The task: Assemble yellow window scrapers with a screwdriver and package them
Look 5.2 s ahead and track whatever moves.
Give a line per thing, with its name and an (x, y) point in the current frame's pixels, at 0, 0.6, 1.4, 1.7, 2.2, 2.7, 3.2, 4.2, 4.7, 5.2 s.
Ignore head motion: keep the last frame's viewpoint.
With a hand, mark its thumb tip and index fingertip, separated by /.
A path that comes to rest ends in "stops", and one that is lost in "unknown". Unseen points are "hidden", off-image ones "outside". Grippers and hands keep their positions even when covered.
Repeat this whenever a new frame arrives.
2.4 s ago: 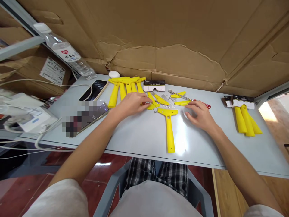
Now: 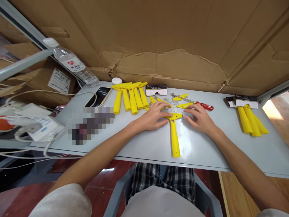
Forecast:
left hand: (168, 120)/(172, 118) (171, 122)/(174, 115) (166, 117)/(168, 114) (166, 117)/(167, 115) (166, 117)/(168, 115) (166, 117)/(168, 115) (166, 117)/(168, 116) (154, 130)/(155, 121) (155, 131)/(156, 120) (180, 126)/(175, 116)
right hand: (186, 117)/(183, 113) (184, 118)/(181, 113) (179, 126)/(175, 116) (180, 124)/(177, 117) (181, 124)/(178, 118) (180, 125)/(177, 118) (180, 125)/(176, 119) (187, 130)/(187, 117) (188, 130)/(188, 118) (188, 130)/(187, 120)

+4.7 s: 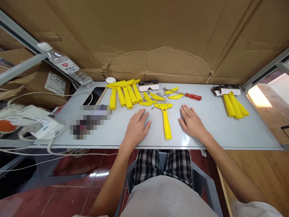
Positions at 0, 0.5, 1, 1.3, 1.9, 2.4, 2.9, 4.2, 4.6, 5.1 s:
yellow window scraper: (166, 119) (166, 119) (165, 119) (164, 118) (163, 120) (154, 122) (159, 124) (162, 122) stops
small metal screw: hidden hidden hidden hidden hidden hidden hidden hidden (167, 95) (161, 102)
left hand: (150, 122)/(150, 113) (171, 115)/(167, 108) (168, 114)/(169, 107) (168, 114)/(170, 107) (166, 116)/(169, 108) (158, 114)/(159, 104) (158, 116)/(156, 109) (160, 112)/(157, 108) stops
right hand: (180, 119)/(179, 108) (180, 119)/(178, 110) (180, 119)/(179, 110) (180, 119)/(178, 111) (180, 119)/(179, 111) (180, 119)/(179, 111) (180, 111)/(178, 107) (171, 96)/(169, 99) (170, 95)/(168, 97) (163, 101)/(163, 104)

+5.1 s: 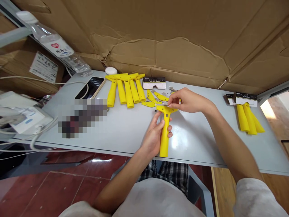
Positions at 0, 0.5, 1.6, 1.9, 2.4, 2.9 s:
yellow window scraper: (166, 128) (167, 120) stops
small metal screw: (168, 105) (171, 100) (170, 101) stops
left hand: (168, 118)/(162, 111) (170, 111)/(165, 105) (174, 111)/(169, 106) stops
right hand: (171, 105)/(169, 108) (174, 101)/(175, 104) (173, 105)/(173, 105) (174, 105)/(173, 105) (181, 97)/(181, 96) (196, 101)/(198, 96)

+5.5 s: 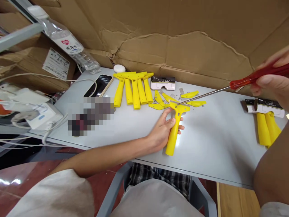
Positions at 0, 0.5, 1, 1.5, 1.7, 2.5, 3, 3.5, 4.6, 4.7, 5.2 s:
red-handled screwdriver: hidden (235, 85) (229, 86) (230, 87) (230, 87) (233, 86) (229, 88) (232, 94) (228, 96) (229, 96) (232, 98)

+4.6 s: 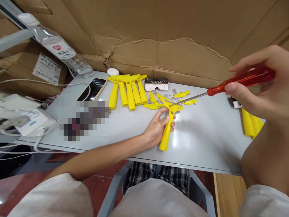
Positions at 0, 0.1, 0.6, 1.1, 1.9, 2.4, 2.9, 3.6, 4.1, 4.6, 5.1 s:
red-handled screwdriver: (209, 92) (209, 93) (211, 94) (212, 90) (212, 93) (211, 94) (209, 93) (215, 91) (212, 92) (208, 94) (208, 96)
right hand: (221, 86)/(231, 74) (220, 93)/(231, 72) (219, 90)/(232, 72) (224, 90)/(239, 65) (236, 77)/(236, 83) (230, 89)/(236, 85) (238, 86)/(233, 87) (239, 88)/(249, 80) (232, 90)/(243, 81) (225, 90)/(234, 83) (223, 92)/(228, 71)

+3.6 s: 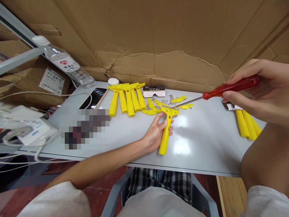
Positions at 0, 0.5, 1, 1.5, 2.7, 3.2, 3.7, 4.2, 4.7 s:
red-handled screwdriver: (204, 96) (201, 97) (198, 99) (198, 101) (199, 102) (199, 100) (201, 98) (201, 98) (201, 100)
right hand: (223, 93)/(230, 87) (217, 95)/(225, 87) (212, 96)/(219, 89) (210, 97)/(211, 80) (213, 104)/(216, 87) (212, 101)/(216, 80) (213, 101)/(219, 84) (212, 102)/(217, 87) (212, 104)/(215, 87)

